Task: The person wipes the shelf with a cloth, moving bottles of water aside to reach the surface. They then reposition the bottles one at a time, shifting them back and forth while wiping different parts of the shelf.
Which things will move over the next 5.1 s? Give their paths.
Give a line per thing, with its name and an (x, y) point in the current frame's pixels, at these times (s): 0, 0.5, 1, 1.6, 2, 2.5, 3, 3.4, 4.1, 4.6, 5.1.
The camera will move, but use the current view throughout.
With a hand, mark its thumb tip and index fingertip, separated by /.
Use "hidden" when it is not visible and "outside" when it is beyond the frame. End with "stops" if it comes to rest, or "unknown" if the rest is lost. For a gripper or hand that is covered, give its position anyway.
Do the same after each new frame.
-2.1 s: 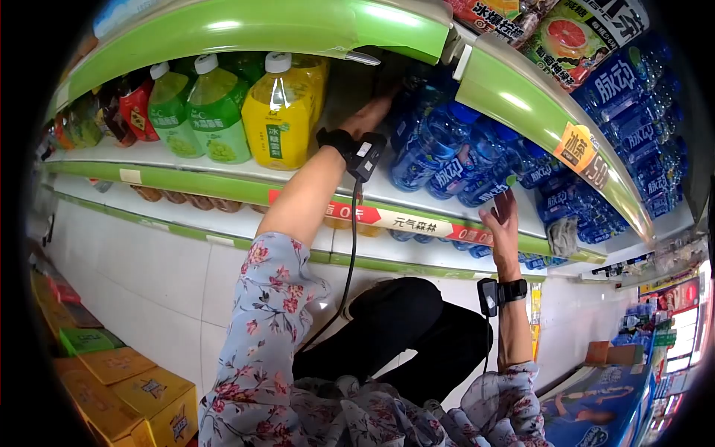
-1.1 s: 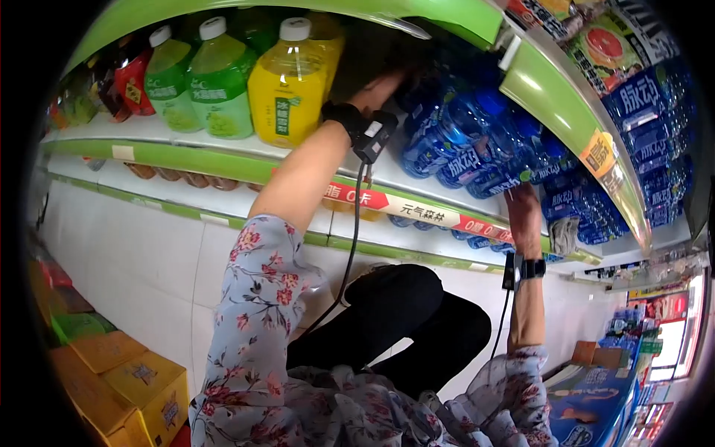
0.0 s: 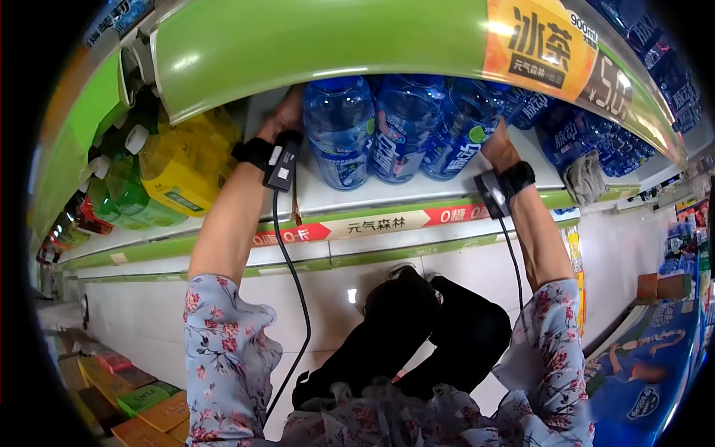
left hand: (321, 61)/(339, 66) (326, 74)/(342, 74) (319, 82)/(331, 71) (374, 193)/(309, 130) (371, 176)/(321, 146) (377, 173)/(323, 144) (364, 179)/(331, 144) (366, 179)/(324, 143) (364, 179)/(325, 139) (368, 196)/(333, 142) (343, 199)/(312, 145)
right hand: (474, 99)/(462, 92) (468, 109)/(453, 92) (488, 101)/(467, 87) (421, 194)/(470, 136) (428, 182)/(476, 146) (433, 182)/(476, 144) (436, 183)/(477, 142) (439, 185)/(476, 147) (442, 186)/(479, 147) (559, 215)/(552, 200) (571, 249)/(569, 242)

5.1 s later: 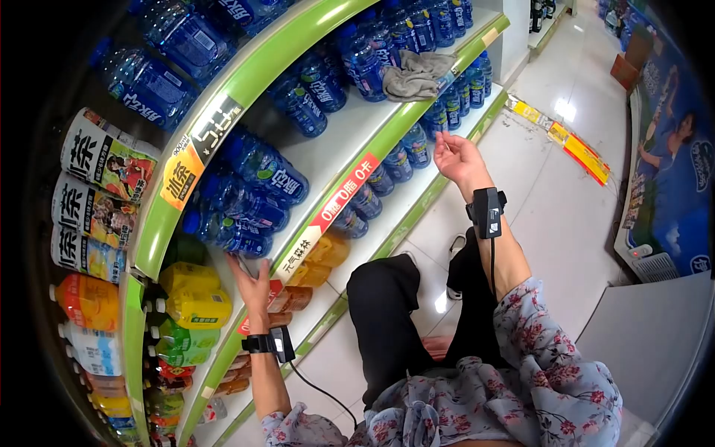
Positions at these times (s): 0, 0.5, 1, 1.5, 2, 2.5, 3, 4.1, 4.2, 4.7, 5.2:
left hand: (263, 260)/(228, 249) (267, 261)/(238, 254) (273, 264)/(242, 253) (276, 265)/(249, 253) (276, 266)/(254, 256) (273, 273)/(248, 263) (274, 266)/(251, 257) (272, 283)/(249, 271) (274, 279)/(250, 267) (275, 264)/(249, 254) (276, 267)/(246, 256)
right hand: (445, 136)/(443, 132) (456, 141)/(456, 134) (469, 145)/(466, 138) (504, 150)/(500, 143) (535, 144)/(528, 134) (520, 121)/(515, 114) (521, 125)/(517, 120) (501, 92)/(497, 88) (495, 85)/(491, 82) (459, 79)/(453, 76) (447, 73)/(441, 68)

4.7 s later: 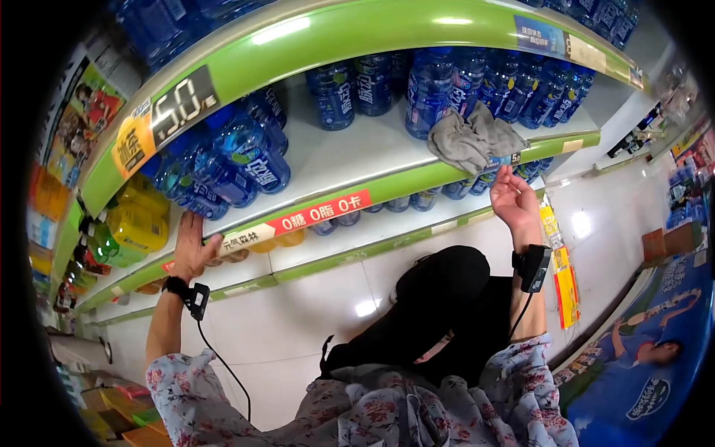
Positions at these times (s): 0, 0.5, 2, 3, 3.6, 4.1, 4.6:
blue drink bottle: (332, 95) (332, 95) (303, 105) stops
blue drink bottle: (373, 85) (373, 85) (373, 85) (373, 85) (359, 80) (352, 80) (329, 91)
left hand: (218, 237)/(202, 210) (218, 238)/(198, 209) (327, 117)/(298, 112) (371, 138)/(329, 114) (374, 99)/(342, 82) (378, 100)/(355, 75) (376, 82)/(374, 75)
right hand: (511, 176)/(509, 167) (505, 161)/(503, 151) (522, 162)/(523, 154) (508, 160)/(507, 151) (511, 159)/(511, 151) (518, 161)/(519, 153) (512, 160)/(511, 153)

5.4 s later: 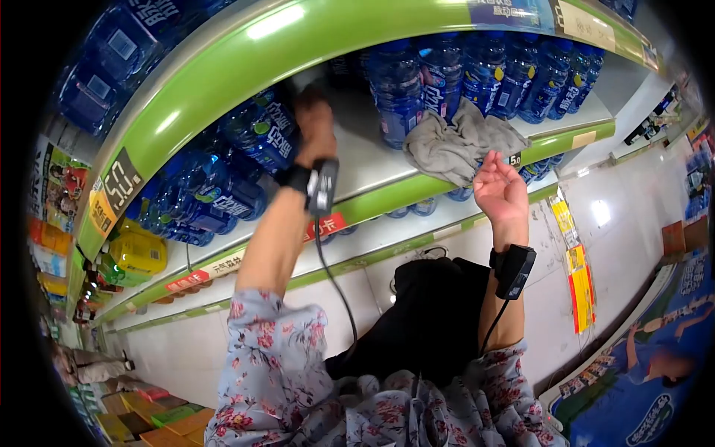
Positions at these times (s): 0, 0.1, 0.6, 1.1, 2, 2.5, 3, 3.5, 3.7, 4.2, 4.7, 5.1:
gray cloth: (460, 143) (460, 143) (485, 146) (330, 136) (335, 106) (338, 158) (339, 102) (347, 111) (350, 116) (359, 127) (341, 97) (344, 107)
left hand: (325, 101)/(325, 94) (354, 121)/(359, 108) (462, 161)/(472, 136) (293, 127)/(299, 118) (349, 112)/(346, 110) (338, 173)/(322, 152) (357, 109)/(344, 88) (333, 80)/(325, 70) (339, 87)/(332, 77) (365, 142)/(358, 125) (358, 104)/(351, 94) (335, 80)/(327, 73)
right hand: (499, 161)/(498, 153) (498, 161)/(497, 153) (505, 167)/(503, 161) (499, 171)/(495, 165) (511, 172)/(510, 165) (497, 169)/(495, 163) (494, 169)/(492, 162) (499, 168)/(498, 160) (498, 169)/(497, 160) (480, 169)/(477, 161) (496, 170)/(495, 163) (511, 171)/(508, 162)

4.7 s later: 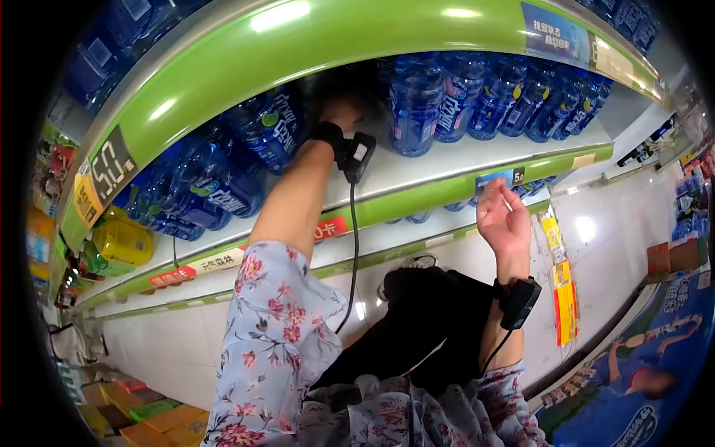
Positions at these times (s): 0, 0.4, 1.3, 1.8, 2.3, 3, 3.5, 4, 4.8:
gray cloth: (349, 96) (351, 107) (360, 139) (344, 145) (320, 146) (331, 147) (369, 170) stops
blue drink bottle: (352, 69) (352, 69) (352, 69) (352, 69) (352, 69) (352, 69) hidden hidden (306, 86)
left hand: (367, 105)/(360, 95) (344, 78)/(336, 70) (366, 150)/(375, 128) (372, 161)/(377, 135) (371, 155)/(373, 140) (379, 155)/(375, 132) (364, 76)/(356, 60) (357, 66)/(345, 47) (335, 69)/(305, 66)
right hand: (504, 187)/(503, 180) (519, 189)/(517, 180) (493, 193)/(490, 185) (475, 180)/(466, 169) (293, 128)/(297, 121) (357, 136)/(349, 127) (488, 168)/(477, 155) (508, 168)/(503, 160) (514, 176)/(509, 169)

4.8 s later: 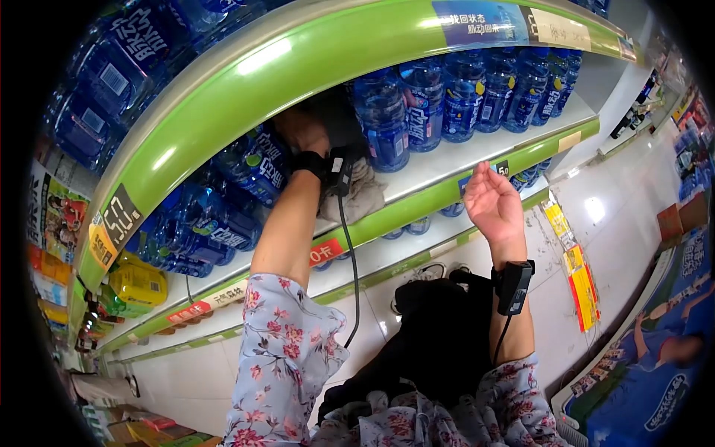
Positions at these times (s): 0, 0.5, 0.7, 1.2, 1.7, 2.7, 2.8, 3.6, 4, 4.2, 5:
gray cloth: (356, 190) (356, 190) (356, 190) (345, 183) (326, 131) (325, 131) (329, 122) (333, 121) (335, 120) (337, 132) (354, 152)
left hand: (309, 101)/(282, 103) (328, 117)/(318, 101) (321, 121)/(314, 113) (343, 161)/(332, 150) (348, 123)/(341, 112) (352, 126)/(341, 114) (348, 119)/(341, 107) (337, 96)/(331, 88) (349, 114)/(344, 112) (349, 126)/(345, 121) (354, 142)/(354, 127)
right hand: (491, 171)/(486, 164) (487, 174)/(481, 168) (494, 173)/(488, 166) (493, 185)/(488, 179) (492, 186)/(488, 180) (489, 187)/(486, 180) (495, 187)/(492, 180) (508, 187)/(505, 178) (506, 190)/(502, 183) (500, 190)/(495, 183) (493, 189)/(489, 183)

